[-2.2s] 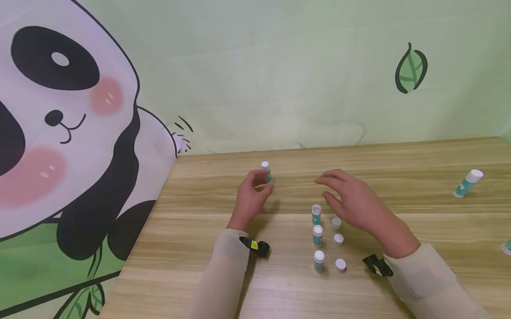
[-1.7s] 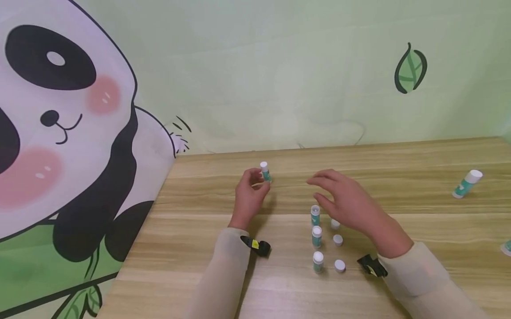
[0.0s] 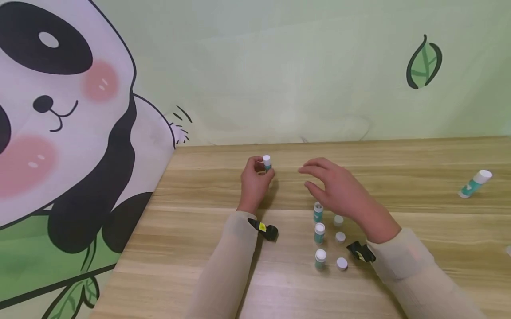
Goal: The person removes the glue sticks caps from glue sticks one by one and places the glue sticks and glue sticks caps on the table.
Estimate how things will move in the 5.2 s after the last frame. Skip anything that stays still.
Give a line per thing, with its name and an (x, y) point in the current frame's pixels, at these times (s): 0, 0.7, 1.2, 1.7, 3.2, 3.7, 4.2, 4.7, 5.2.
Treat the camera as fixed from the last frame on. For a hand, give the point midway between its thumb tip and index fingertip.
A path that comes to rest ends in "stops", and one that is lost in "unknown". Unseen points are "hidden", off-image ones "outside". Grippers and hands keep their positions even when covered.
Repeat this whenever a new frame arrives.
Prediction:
teal and white glue stick: (267, 167) (268, 166) (272, 166) (280, 168) (297, 173) stops
white glue stick cap: (267, 159) (267, 158) (272, 157) (283, 158) (305, 164) (311, 165) (312, 166) (312, 166) (316, 165)
left hand: (265, 164) (265, 165) (269, 166) (277, 167) (294, 170) stops
right hand: (296, 176) (299, 173) (297, 169) (295, 167) (298, 164) (298, 166) (300, 167) (301, 168) (305, 166)

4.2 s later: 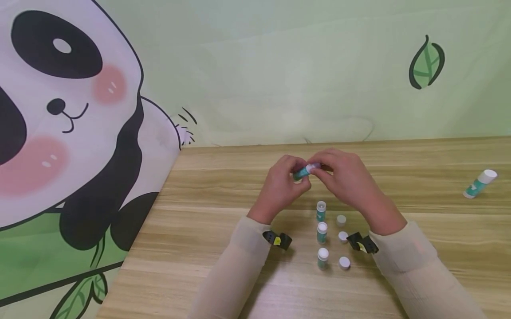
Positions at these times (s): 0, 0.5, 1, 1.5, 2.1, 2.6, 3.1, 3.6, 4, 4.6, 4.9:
teal and white glue stick: (302, 173) (302, 173) (302, 173) (303, 174) (305, 176) (307, 179) (311, 182) (314, 186) (316, 187) (318, 189) (321, 189)
white glue stick cap: (314, 166) (315, 166) (318, 164) (322, 164) (324, 170) (326, 177) (329, 184) (333, 191) (335, 195) (336, 199) (336, 200)
left hand: (300, 172) (299, 173) (299, 173) (299, 173) (300, 175) (302, 179) (306, 181) (308, 184) (310, 185) stops
right hand: (302, 167) (303, 168) (308, 166) (312, 163) (314, 171) (317, 177) (319, 184) (322, 190) (324, 193) (325, 198) (325, 197)

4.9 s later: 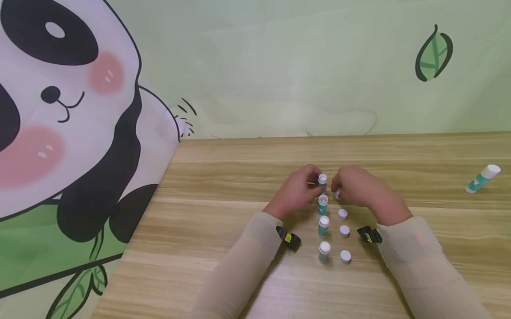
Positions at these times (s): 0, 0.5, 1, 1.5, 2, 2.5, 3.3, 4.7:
left hand: (315, 181) (315, 181) (315, 181) (315, 181) (316, 181) (317, 176) (319, 169) (330, 170)
right hand: (327, 191) (327, 193) (327, 194) (327, 194) (326, 193) (327, 189) (341, 177) (380, 167)

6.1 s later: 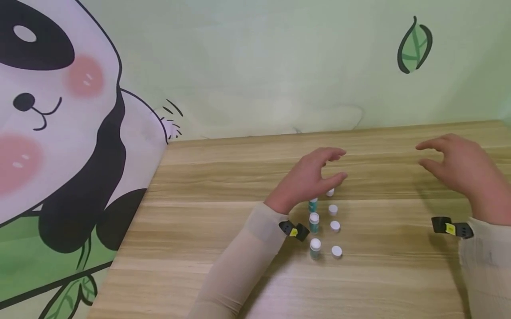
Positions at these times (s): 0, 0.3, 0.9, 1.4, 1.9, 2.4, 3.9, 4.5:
left hand: (335, 164) (338, 165) (344, 164) (351, 164) (354, 165) (356, 165) (362, 165) (363, 166)
right hand: (403, 155) (409, 152) (417, 151) (423, 148) (427, 146) (427, 146) (430, 146) (438, 156)

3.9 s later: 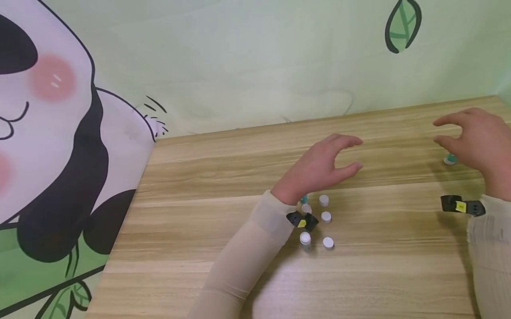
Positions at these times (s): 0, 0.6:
right hand: (421, 131) (430, 141)

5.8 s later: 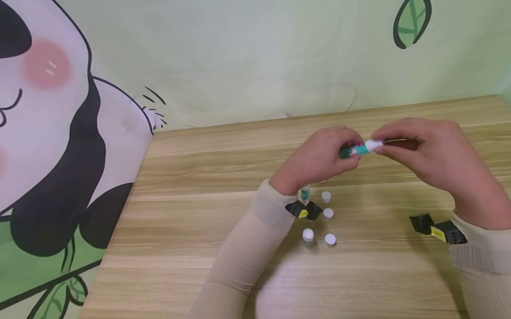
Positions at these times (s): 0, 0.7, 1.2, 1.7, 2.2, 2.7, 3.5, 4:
teal and white glue stick: (354, 151) (344, 145) (326, 130) (309, 126) (304, 127) (304, 130) (301, 131) (300, 136)
white glue stick cap: (374, 144) (377, 142) (367, 146) (352, 147) (347, 147) (341, 150) (335, 148) (329, 149)
left hand: (348, 154) (335, 150) (319, 135) (302, 131) (298, 132) (297, 134) (295, 136) (294, 138)
right hand: (362, 146) (364, 144) (354, 148) (341, 150) (335, 150) (330, 150) (324, 148) (319, 150)

